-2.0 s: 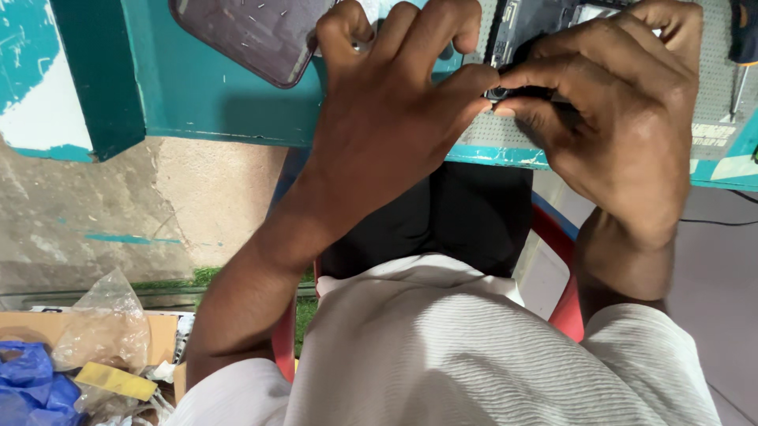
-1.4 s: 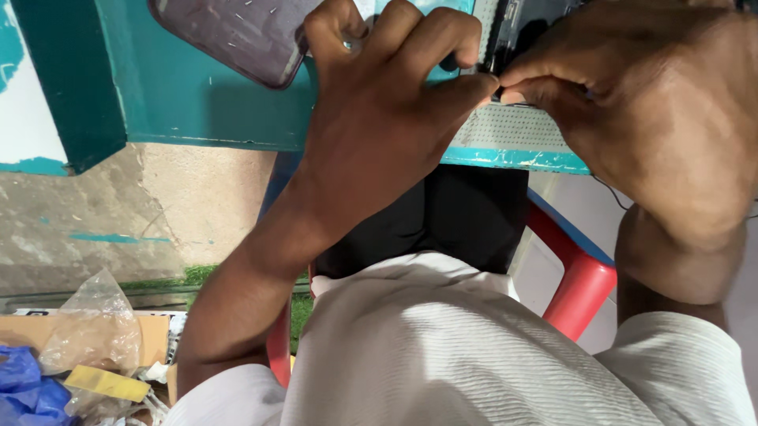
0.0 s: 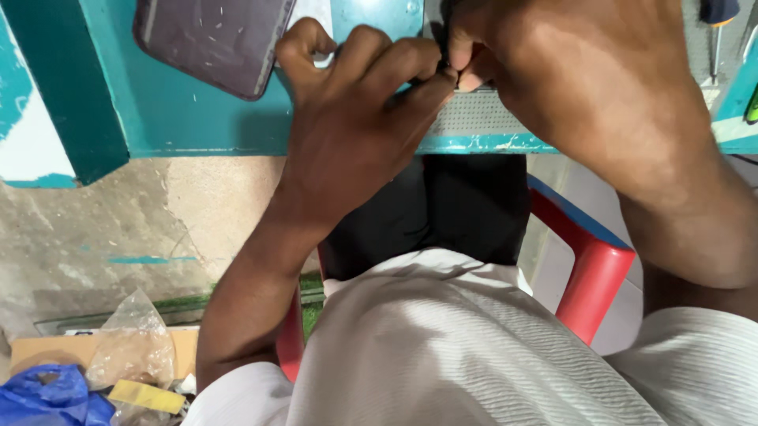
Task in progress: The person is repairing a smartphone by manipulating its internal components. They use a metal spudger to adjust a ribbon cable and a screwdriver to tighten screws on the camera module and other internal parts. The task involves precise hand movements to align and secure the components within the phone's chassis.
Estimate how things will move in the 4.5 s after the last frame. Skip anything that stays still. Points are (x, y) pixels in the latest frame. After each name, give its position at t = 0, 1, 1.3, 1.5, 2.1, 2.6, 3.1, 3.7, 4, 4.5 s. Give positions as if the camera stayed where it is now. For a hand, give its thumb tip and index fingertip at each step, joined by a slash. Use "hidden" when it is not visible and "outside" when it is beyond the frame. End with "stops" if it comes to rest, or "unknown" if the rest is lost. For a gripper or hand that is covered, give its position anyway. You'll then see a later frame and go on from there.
opened smartphone chassis: hidden (585, 19) (629, 37) (655, 54) (644, 43) (624, 41) (605, 61) (623, 75) (618, 70) (616, 116)
dark blue and orange screwdriver: (718, 17) (698, 8) (720, 3) outside outside (676, 29) (660, 54) (677, 49) (670, 43) (714, 35)
left hand: (425, 97)/(440, 89) (416, 90)/(444, 55) (399, 89)/(449, 53) (438, 97)/(462, 52) (442, 96)/(440, 16) (439, 89)/(435, 16) (433, 79)/(437, 15) (442, 91)/(443, 45) (430, 79)/(435, 27) (396, 46)/(417, 10)
right hand: (472, 57)/(474, 58) (659, 61)/(686, 26) (686, 43)/outside (712, 23)/outside (705, 48)/outside (658, 36)/(662, 34) (654, 53)/(650, 53) (666, 52)/(662, 55) (665, 47)/(661, 43) (691, 47)/(696, 29)

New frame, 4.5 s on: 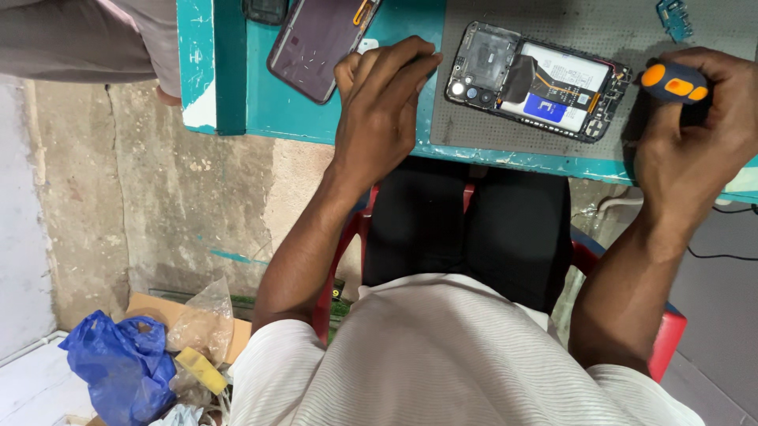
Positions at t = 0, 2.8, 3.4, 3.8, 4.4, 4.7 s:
dark blue and orange screwdriver: (678, 84) (750, 141) (685, 135) (483, 158) (733, 36) (695, 62)
left hand: (422, 81)/(435, 58) (473, 285)/(475, 273) (414, 240)/(406, 231) (418, 237)/(414, 222) (413, 227)/(413, 221) (427, 183)/(411, 175)
right hand: (681, 100)/(674, 84) outside/(741, 148) (673, 126)/(670, 114) (491, 144)/(488, 133) (721, 73)/(740, 59) (701, 85)/(718, 75)

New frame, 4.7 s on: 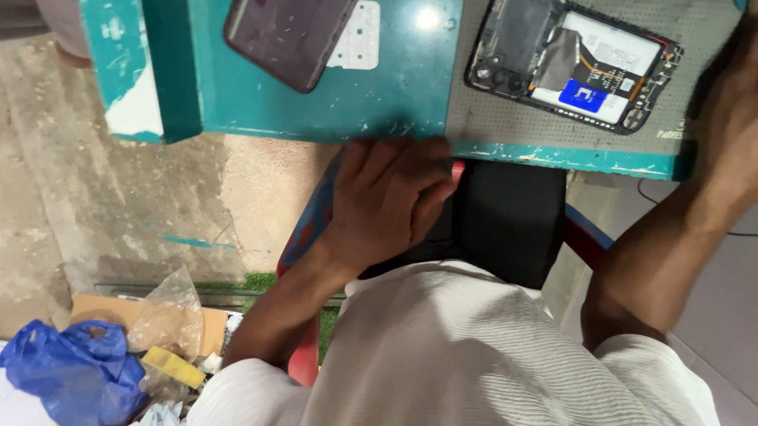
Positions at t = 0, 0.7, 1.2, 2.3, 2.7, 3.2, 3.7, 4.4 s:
opened smartphone chassis: (573, 62) (573, 62) (571, 71) (588, 63) (582, 59) (580, 52) (585, 48) (580, 62)
dark blue and orange screwdriver: (736, 17) (640, 101) (565, 168) (509, 147) (498, 143) (552, 147) (558, 123) (683, 83)
black camera lens cover: (499, 78) (499, 78) (499, 78) hidden hidden (511, 83) (517, 88) (579, 24)
left hand: (450, 181)/(433, 174) (456, 159)/(436, 151) (469, 116)/(456, 122) (472, 121)/(464, 122) (465, 120)/(462, 121) (465, 118)/(451, 132) (461, 117)/(453, 131) (463, 119)/(446, 136)
right hand: (730, 43)/(743, 30) (698, 103)/(724, 76) (554, 140)/(561, 114) (509, 102)/(519, 88) (513, 91)/(516, 73) (517, 104)/(534, 81) (539, 100)/(535, 75) (638, 105)/(755, 53)

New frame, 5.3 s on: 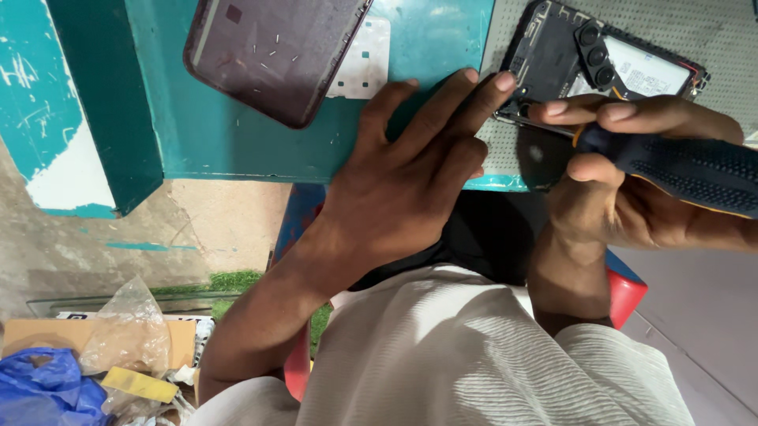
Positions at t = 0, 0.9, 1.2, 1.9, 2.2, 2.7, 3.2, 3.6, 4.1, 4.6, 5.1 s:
opened smartphone chassis: (602, 78) (654, 90) (652, 110) (636, 125) (650, 111) (656, 142) (616, 142) (613, 125) (661, 151) (629, 157) (643, 133)
dark blue and orange screwdriver: (663, 160) (592, 154) (601, 192) (612, 177) (602, 176) (597, 178) (563, 145) (568, 117) (605, 149) hidden hidden
left hand: (473, 152)/(450, 165) (476, 156)/(479, 154) (476, 164)/(489, 144) (477, 164)/(472, 161) (480, 159)/(476, 151) (458, 164)/(487, 124) (468, 163)/(485, 134) (467, 163)/(474, 159) (465, 160)/(483, 144) (473, 168)/(488, 144) (491, 171)/(471, 180)
right hand: (578, 154)/outside (542, 141)/(593, 157) (522, 150)/(720, 261) (574, 147)/(665, 214) (570, 136)/(660, 187) (556, 150)/(657, 189) (567, 149)/(589, 149) (587, 114)/(578, 113) (576, 148)/(584, 151) (620, 188)/(715, 225) (745, 108)/(757, 90)

